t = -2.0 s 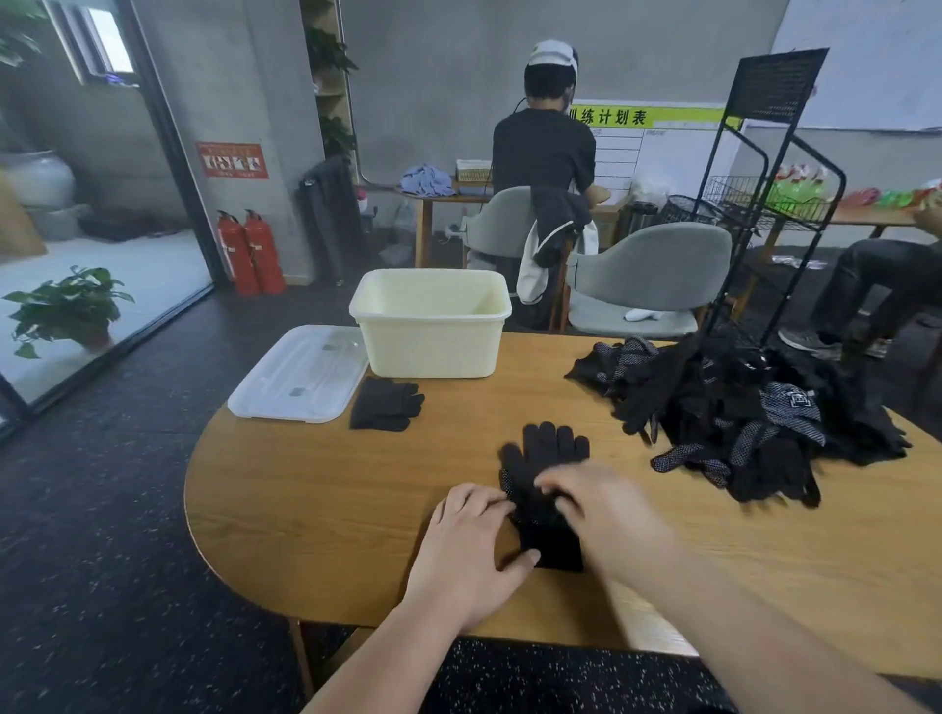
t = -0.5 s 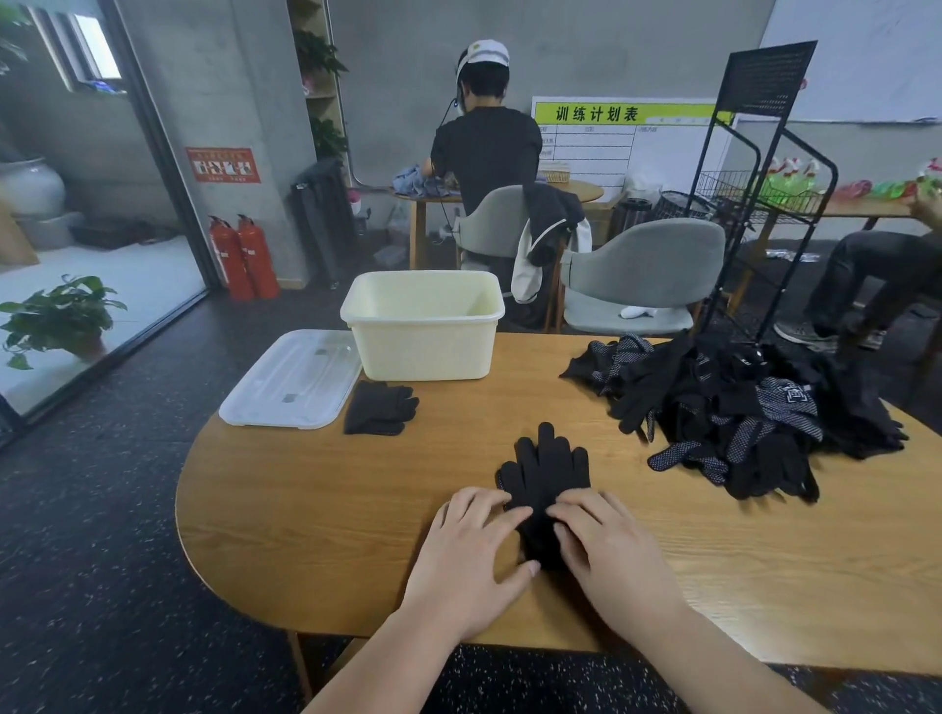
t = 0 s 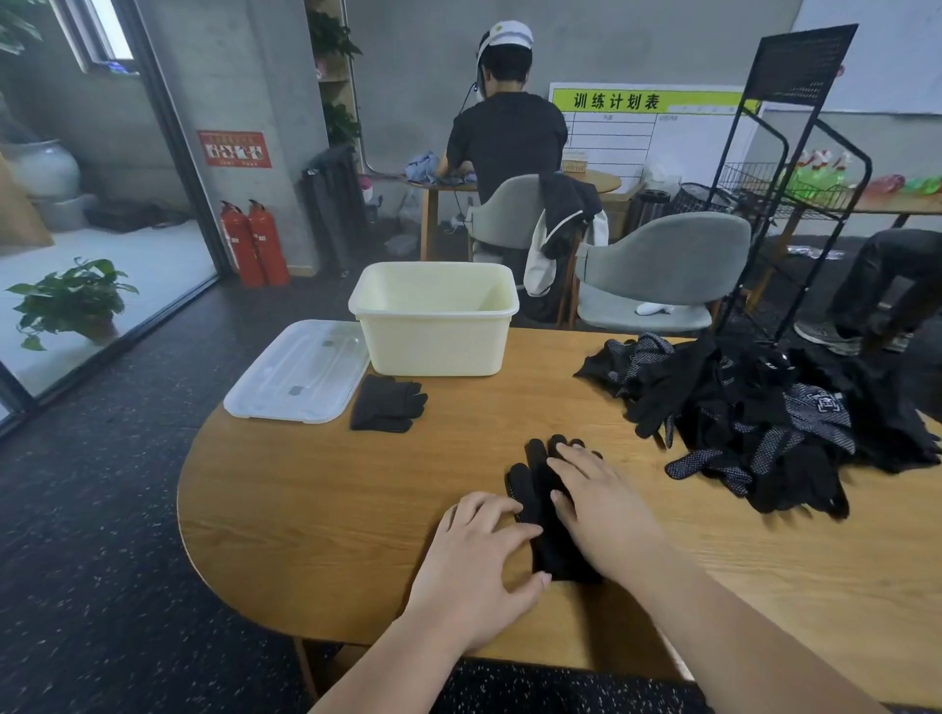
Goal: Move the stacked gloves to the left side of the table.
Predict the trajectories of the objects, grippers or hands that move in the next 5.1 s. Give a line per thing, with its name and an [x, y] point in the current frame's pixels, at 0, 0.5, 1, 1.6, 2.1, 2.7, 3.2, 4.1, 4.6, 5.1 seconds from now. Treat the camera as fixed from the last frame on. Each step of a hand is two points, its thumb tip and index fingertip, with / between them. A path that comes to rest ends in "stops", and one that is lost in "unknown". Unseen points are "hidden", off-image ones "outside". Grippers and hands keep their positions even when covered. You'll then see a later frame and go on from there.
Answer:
pair of black gloves: [551, 508] [559, 504] [562, 500] [539, 505] [541, 510] [563, 532] [557, 521] [563, 529] [559, 509] [578, 501]
left hand: [548, 564]/[539, 519] [546, 560]/[518, 487] [556, 577]/[533, 498] [534, 539]/[514, 484] [523, 534]/[513, 487] [551, 564]/[538, 523] [527, 545]/[530, 514] [530, 530]/[531, 504] [520, 522]/[530, 486] [543, 546]/[547, 500]
right hand: [555, 485]/[552, 449] [562, 575]/[556, 562] [566, 578]/[564, 567] [520, 474]/[532, 436] [513, 492]/[530, 443] [571, 562]/[565, 517] [566, 596]/[565, 571] [590, 555]/[589, 549] [590, 506]/[596, 516] [605, 507]/[615, 507]

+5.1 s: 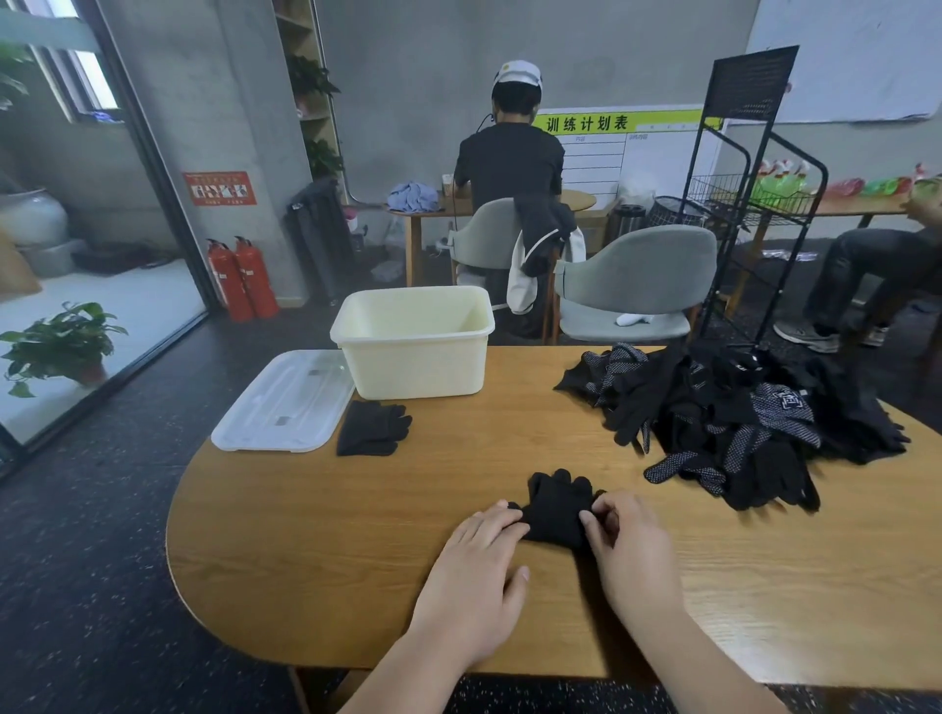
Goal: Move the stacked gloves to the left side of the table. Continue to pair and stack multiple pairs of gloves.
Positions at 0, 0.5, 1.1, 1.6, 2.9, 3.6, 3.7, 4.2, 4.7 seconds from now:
pair of black gloves: [558, 509] [559, 502] [540, 514] [464, 521] [397, 447] [380, 424] [379, 423] [382, 417] [376, 423]
left hand: [525, 556]/[528, 511] [536, 563]/[535, 501] [531, 553]/[533, 519] [442, 520]/[444, 510] [384, 439]/[383, 423] [351, 413]/[353, 397] [348, 416]/[347, 401] [394, 438]/[376, 409] [510, 517]/[494, 475]
right hand: [585, 515]/[594, 514] [543, 551]/[554, 499] [580, 537]/[568, 503] [543, 556]/[531, 512] [485, 518]/[483, 483] [480, 544]/[485, 517] [479, 544]/[483, 519] [485, 519]/[480, 484] [552, 511]/[543, 487]

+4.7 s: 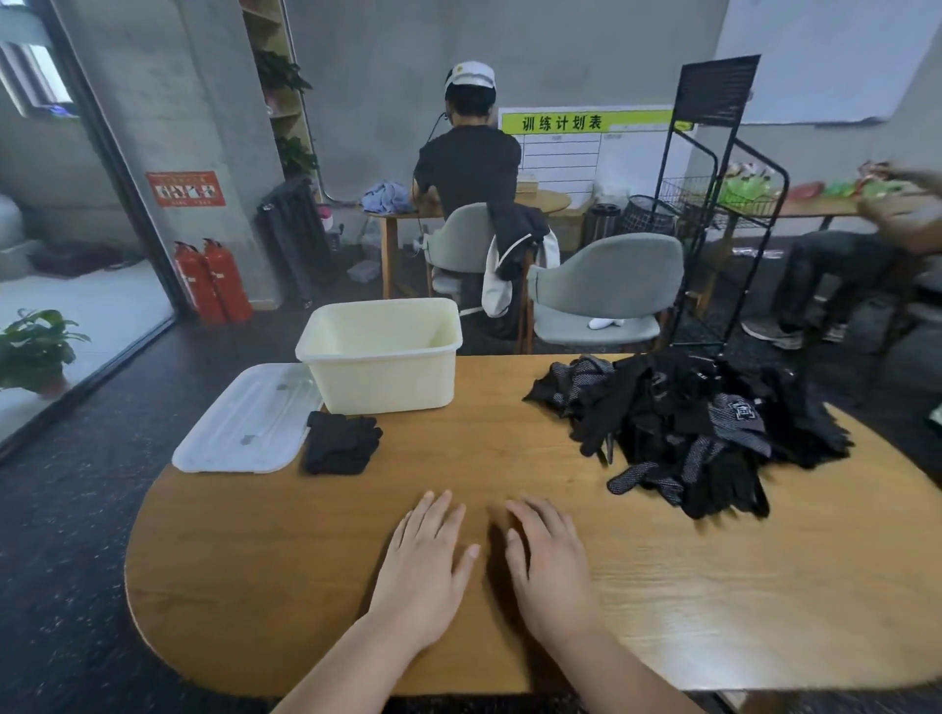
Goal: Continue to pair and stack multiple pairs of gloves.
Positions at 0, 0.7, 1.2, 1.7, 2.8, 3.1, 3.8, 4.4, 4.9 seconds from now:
black dotted grip glove: [737, 421] [737, 421] [741, 415] [617, 476] [537, 488] [534, 489] [511, 467] [507, 458] [506, 469]
black dotted grip glove: hidden hidden hidden hidden hidden hidden [606, 413] [596, 427] [585, 476]
left hand: [475, 537]/[461, 493] [550, 541]/[534, 494] [552, 539]/[537, 497] [544, 539]/[532, 491] [544, 546]/[541, 527] [540, 546]/[536, 530] [532, 533]/[518, 497] stops
right hand: [516, 530]/[509, 505] [666, 463]/[680, 443] [674, 451]/[697, 436] [576, 543]/[566, 517] [672, 489]/[695, 471] [671, 493]/[688, 472] [599, 434]/[604, 402] [620, 419]/[622, 398] [616, 484]/[613, 445]

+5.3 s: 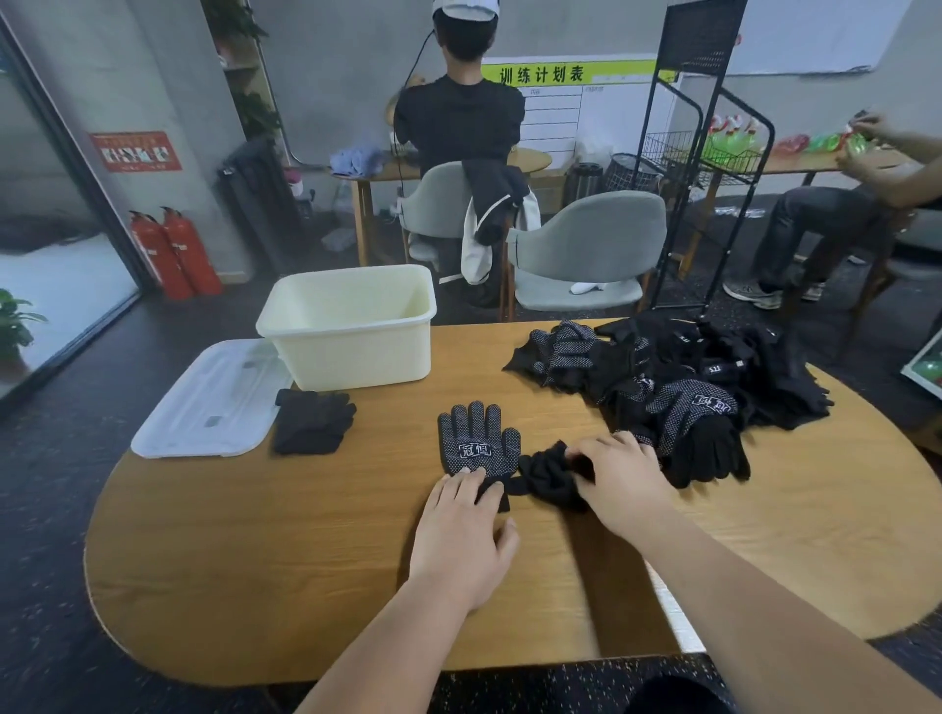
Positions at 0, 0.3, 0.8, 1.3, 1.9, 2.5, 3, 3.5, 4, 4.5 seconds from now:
black dotted grip glove: [477, 450] [460, 465] [437, 473] [435, 475] [434, 470] [427, 466] [425, 473] [426, 482] [447, 500] [463, 510]
black dotted grip glove: [553, 476] [553, 482] [547, 372] [529, 466] [525, 453] [526, 469] [528, 471] [523, 475] [524, 476] [517, 479]
left hand: [509, 510]/[497, 473] [472, 522]/[475, 494] [459, 530]/[457, 500] [469, 532]/[465, 485] [481, 531]/[471, 476] [474, 525]/[467, 472] [455, 535]/[454, 517] [450, 528]/[446, 520] [475, 527]/[481, 518] [464, 520]/[465, 492]
right hand: [572, 469]/[567, 450] [575, 471]/[573, 437] [568, 354]/[562, 341] [529, 500]/[521, 482] [494, 456]/[502, 419] [517, 474]/[515, 444] [528, 530]/[524, 513] [526, 529]/[525, 516] [499, 540]/[509, 529] [519, 530]/[518, 525]

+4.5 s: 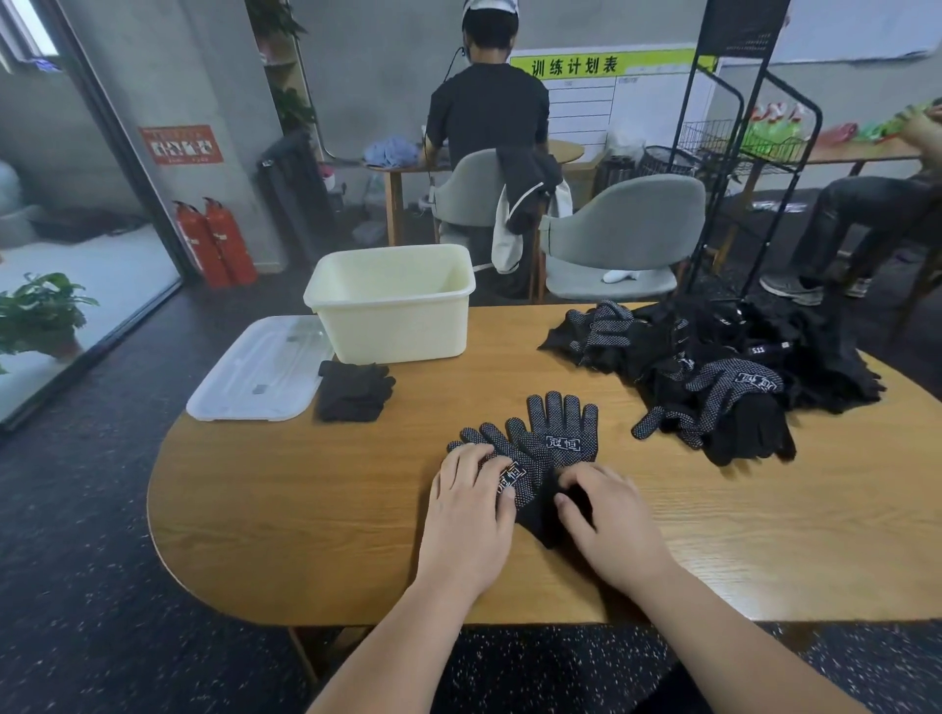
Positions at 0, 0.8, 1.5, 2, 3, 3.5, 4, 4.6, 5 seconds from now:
black dotted grip glove: [503, 476] [552, 451] [528, 456] [546, 455] [540, 453] [538, 453] [540, 496] [544, 485] [545, 479]
black dotted grip glove: [558, 446] [595, 396] [552, 428] [552, 441] [545, 442] [549, 441] [541, 489] [543, 478] [545, 472]
left hand: [505, 485]/[505, 459] [526, 502]/[528, 470] [533, 505]/[536, 481] [534, 507]/[533, 487] [539, 506]/[538, 478] [525, 494]/[518, 452] [515, 493]/[516, 467] [531, 496]/[511, 450] [534, 508]/[526, 468]
right hand: [559, 496]/[558, 491] [602, 338]/[594, 317] [569, 447]/[564, 437] [567, 504]/[554, 484] [535, 425]/[549, 397] [511, 424]/[529, 387] [552, 456]/[546, 424] [560, 506]/[562, 462] [565, 521]/[563, 503]

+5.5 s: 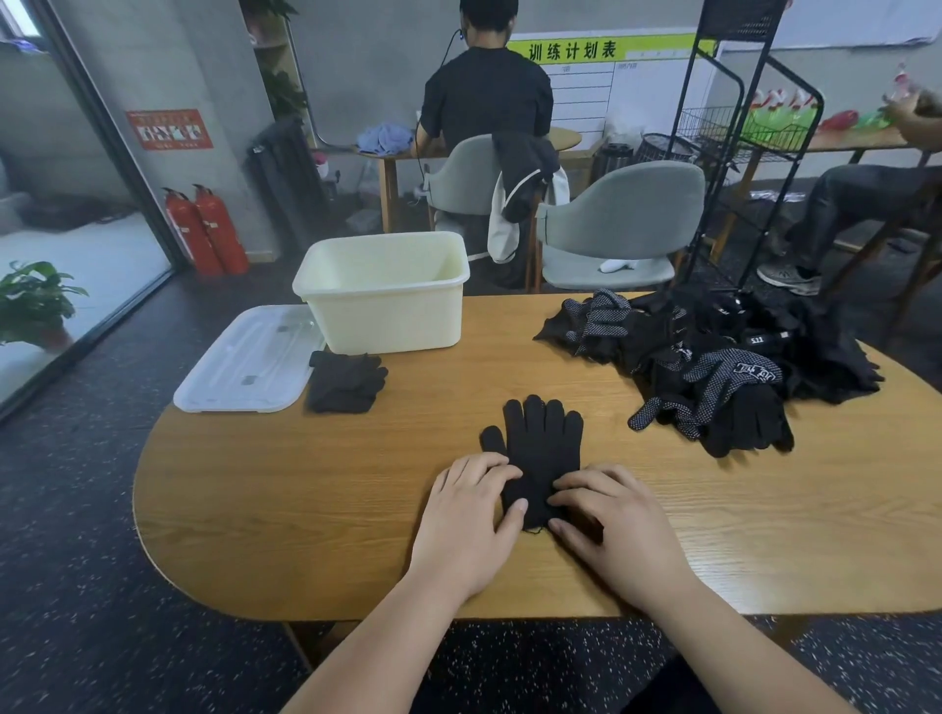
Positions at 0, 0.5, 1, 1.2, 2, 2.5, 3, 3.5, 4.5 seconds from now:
black dotted grip glove: [537, 465] [542, 468] [546, 471] [547, 468] [540, 458] [537, 455] [504, 449] [440, 478] [389, 470]
black dotted grip glove: [537, 459] [542, 462] [546, 468] [547, 465] [540, 454] [537, 451] [504, 446] [440, 475] [389, 467]
left hand: [520, 494]/[520, 467] [524, 496]/[528, 482] [510, 485]/[514, 447] [511, 488]/[522, 464] [522, 495]/[519, 453] [543, 508]/[537, 463] [526, 493]/[510, 461] [426, 468]/[419, 488] [360, 444]/[354, 429]
right hand: [552, 523]/[554, 506] [563, 503]/[562, 483] [575, 482]/[576, 463] [576, 476]/[582, 455] [554, 485]/[554, 440] [574, 478]/[567, 456] [571, 480]/[565, 460] [551, 484]/[546, 467] [475, 464]/[477, 438]

